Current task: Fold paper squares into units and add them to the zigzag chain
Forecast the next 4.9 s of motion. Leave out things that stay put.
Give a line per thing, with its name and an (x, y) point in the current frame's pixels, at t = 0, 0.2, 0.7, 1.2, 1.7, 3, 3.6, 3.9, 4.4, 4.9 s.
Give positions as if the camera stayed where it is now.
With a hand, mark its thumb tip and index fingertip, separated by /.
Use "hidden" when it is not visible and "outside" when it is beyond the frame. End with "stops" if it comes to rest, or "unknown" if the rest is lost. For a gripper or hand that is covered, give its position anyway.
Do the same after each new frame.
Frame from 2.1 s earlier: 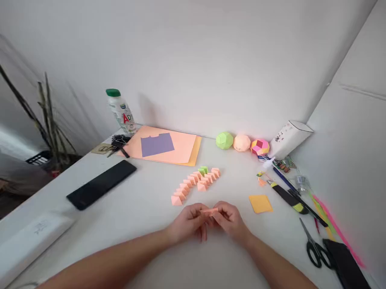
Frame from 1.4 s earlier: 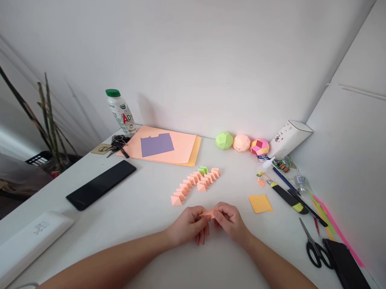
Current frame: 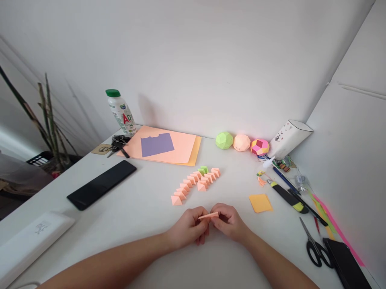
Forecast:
peach paper square: (209, 215) (211, 215) (215, 211) (212, 212) (212, 212) (212, 210) (210, 211) (210, 213) (210, 206) (210, 208)
left hand: (211, 218)/(208, 226) (211, 219)/(207, 226) (209, 211)/(204, 218) (211, 210)/(208, 210) (208, 209)/(208, 211) (214, 217)/(213, 218) (206, 202)/(204, 213) (206, 202)/(204, 211) (205, 198)/(204, 207) (206, 198)/(206, 211)
right hand: (212, 218)/(212, 224) (213, 217)/(213, 223) (217, 211)/(218, 217) (213, 216)/(216, 225) (215, 214)/(217, 215) (212, 212)/(217, 225) (216, 209)/(217, 208) (216, 216)/(213, 211) (213, 218)/(209, 216) (213, 219)/(208, 216)

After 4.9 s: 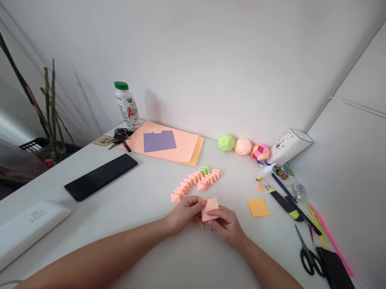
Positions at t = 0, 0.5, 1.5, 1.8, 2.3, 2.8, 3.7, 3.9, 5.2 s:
left hand: (208, 198)/(206, 212) (210, 204)/(203, 214) (212, 210)/(210, 216) (212, 210)/(208, 218) (212, 209)/(201, 216) (210, 206)/(207, 211) (211, 206)/(208, 212) (211, 207)/(209, 211) (208, 217)/(208, 221)
right hand: (212, 220)/(208, 216) (216, 215)/(209, 216) (214, 210)/(216, 214) (215, 209)/(216, 213) (217, 208)/(217, 207) (215, 206)/(213, 213) (214, 206)/(214, 213) (215, 206)/(214, 213) (210, 217)/(213, 219)

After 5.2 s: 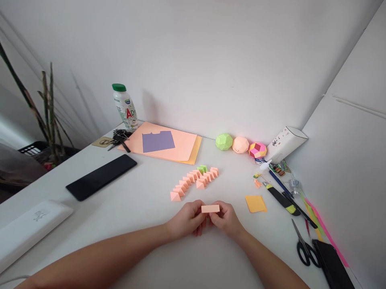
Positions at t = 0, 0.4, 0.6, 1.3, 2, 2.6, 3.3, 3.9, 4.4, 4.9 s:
peach paper square: (210, 209) (211, 209) (209, 204) (210, 209) (210, 207) (208, 208) (208, 214) (207, 214) (207, 216) (207, 212)
left hand: (206, 213)/(207, 218) (206, 214)/(206, 219) (207, 207)/(205, 213) (209, 216)/(206, 217) (210, 207)/(207, 205) (206, 200)/(209, 204) (210, 206)/(208, 220) (207, 203)/(203, 210) (207, 207)/(207, 206) (208, 212)/(212, 200)
right hand: (209, 213)/(211, 215) (211, 215)/(211, 216) (215, 208)/(216, 212) (210, 212)/(211, 216) (211, 212)/(211, 214) (214, 211)/(210, 205) (212, 209)/(215, 219) (210, 212)/(213, 218) stops

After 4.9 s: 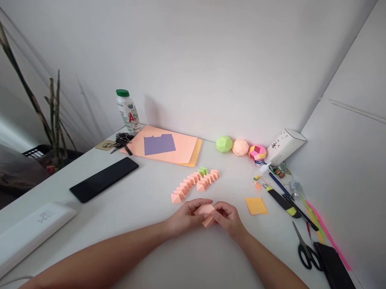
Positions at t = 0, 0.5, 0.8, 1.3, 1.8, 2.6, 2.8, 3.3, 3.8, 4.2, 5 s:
left hand: (209, 214)/(212, 202) (210, 212)/(213, 207) (212, 212)/(215, 214) (212, 212)/(215, 219) (212, 211)/(214, 222) (212, 212)/(211, 223) (213, 212)/(210, 221) (211, 211)/(210, 211) (209, 209)/(207, 207) (209, 209)/(206, 210) (208, 208)/(203, 213)
right hand: (212, 211)/(214, 217) (213, 210)/(215, 216) (213, 210)/(216, 212) (213, 210)/(215, 213) (213, 211)/(213, 211) (214, 209)/(214, 215) (213, 210)/(215, 215) (212, 211)/(209, 210) (213, 210)/(208, 211) (213, 210)/(209, 213) (213, 210)/(209, 215)

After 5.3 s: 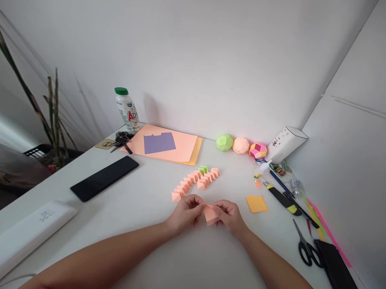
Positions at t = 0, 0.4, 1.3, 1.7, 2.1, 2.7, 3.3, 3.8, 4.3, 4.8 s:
peach paper square: (210, 214) (211, 213) (211, 215) (209, 219) (210, 210) stops
left hand: (206, 202)/(201, 208) (204, 199)/(202, 204) (206, 205)/(204, 207) (209, 212)/(206, 216) (205, 201)/(201, 207) (199, 191)/(198, 202) (204, 200)/(198, 201) (205, 204)/(208, 200) (208, 208)/(211, 198) (209, 210)/(216, 209)
right hand: (214, 207)/(211, 211) (215, 206)/(212, 210) (213, 208)/(212, 213) (211, 215)/(212, 218) (221, 201)/(221, 205) (216, 204)/(215, 206) (214, 206)/(215, 206) (211, 210)/(211, 201) (213, 209)/(218, 217) (214, 208)/(216, 211)

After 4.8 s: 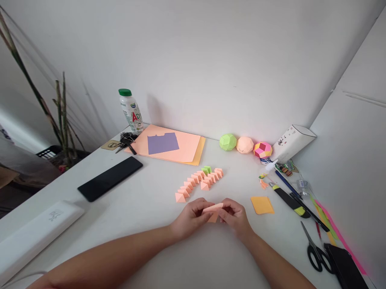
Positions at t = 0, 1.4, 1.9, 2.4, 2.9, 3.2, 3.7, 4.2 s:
left hand: (213, 212)/(220, 210) (210, 213)/(214, 219) (210, 213)/(211, 219) (215, 210)/(213, 212) (213, 208)/(213, 215) (213, 207)/(211, 215) (211, 205)/(206, 216) (214, 208)/(209, 214)

